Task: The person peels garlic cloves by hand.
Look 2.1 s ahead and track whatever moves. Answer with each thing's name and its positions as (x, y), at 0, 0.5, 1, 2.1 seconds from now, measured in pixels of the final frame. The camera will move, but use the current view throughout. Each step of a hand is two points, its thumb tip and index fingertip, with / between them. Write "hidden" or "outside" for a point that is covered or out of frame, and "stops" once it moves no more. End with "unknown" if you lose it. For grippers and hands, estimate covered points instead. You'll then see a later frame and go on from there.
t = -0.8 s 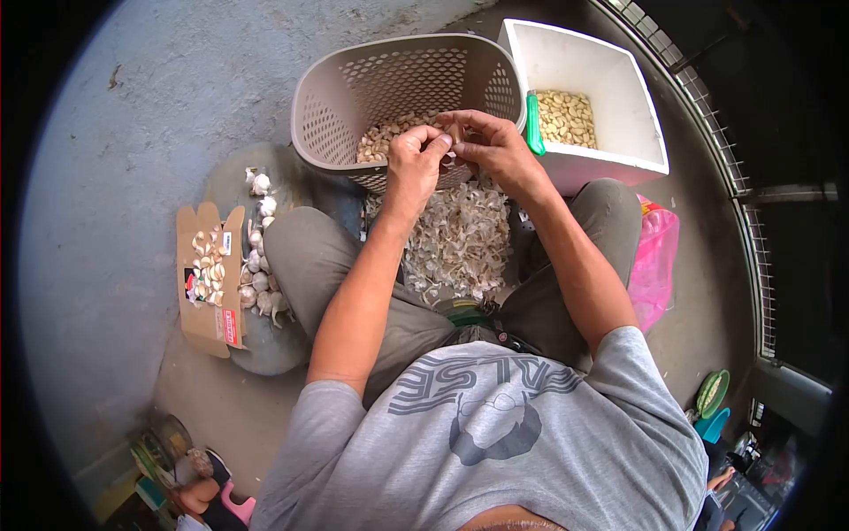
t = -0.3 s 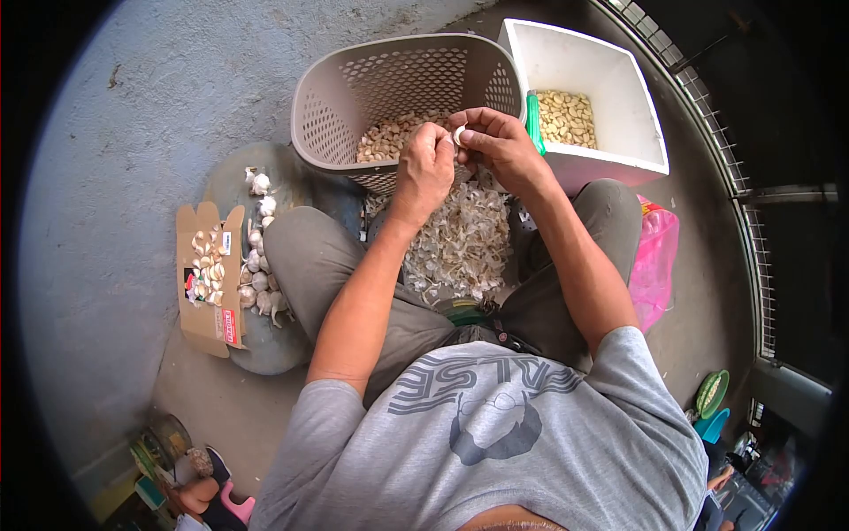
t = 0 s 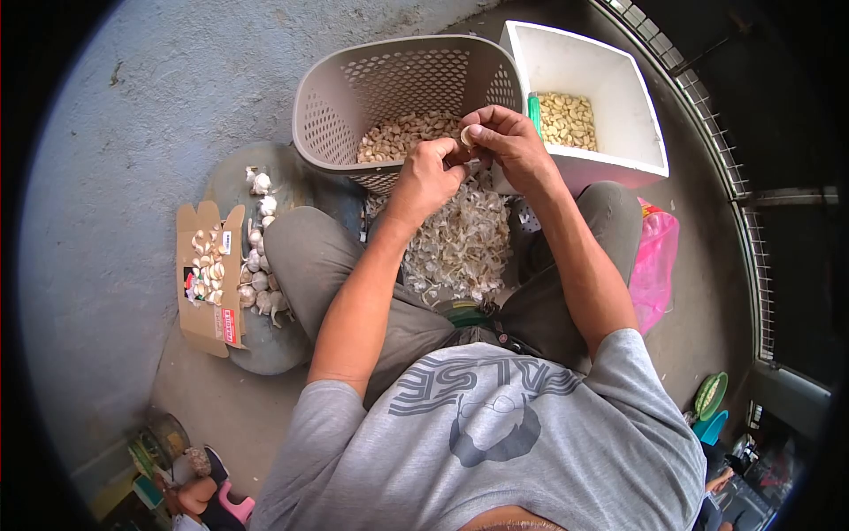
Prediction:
left hand: (466, 164)/(465, 160) (460, 148)/(461, 157) (463, 141)/(465, 147) (456, 140)/(458, 152)

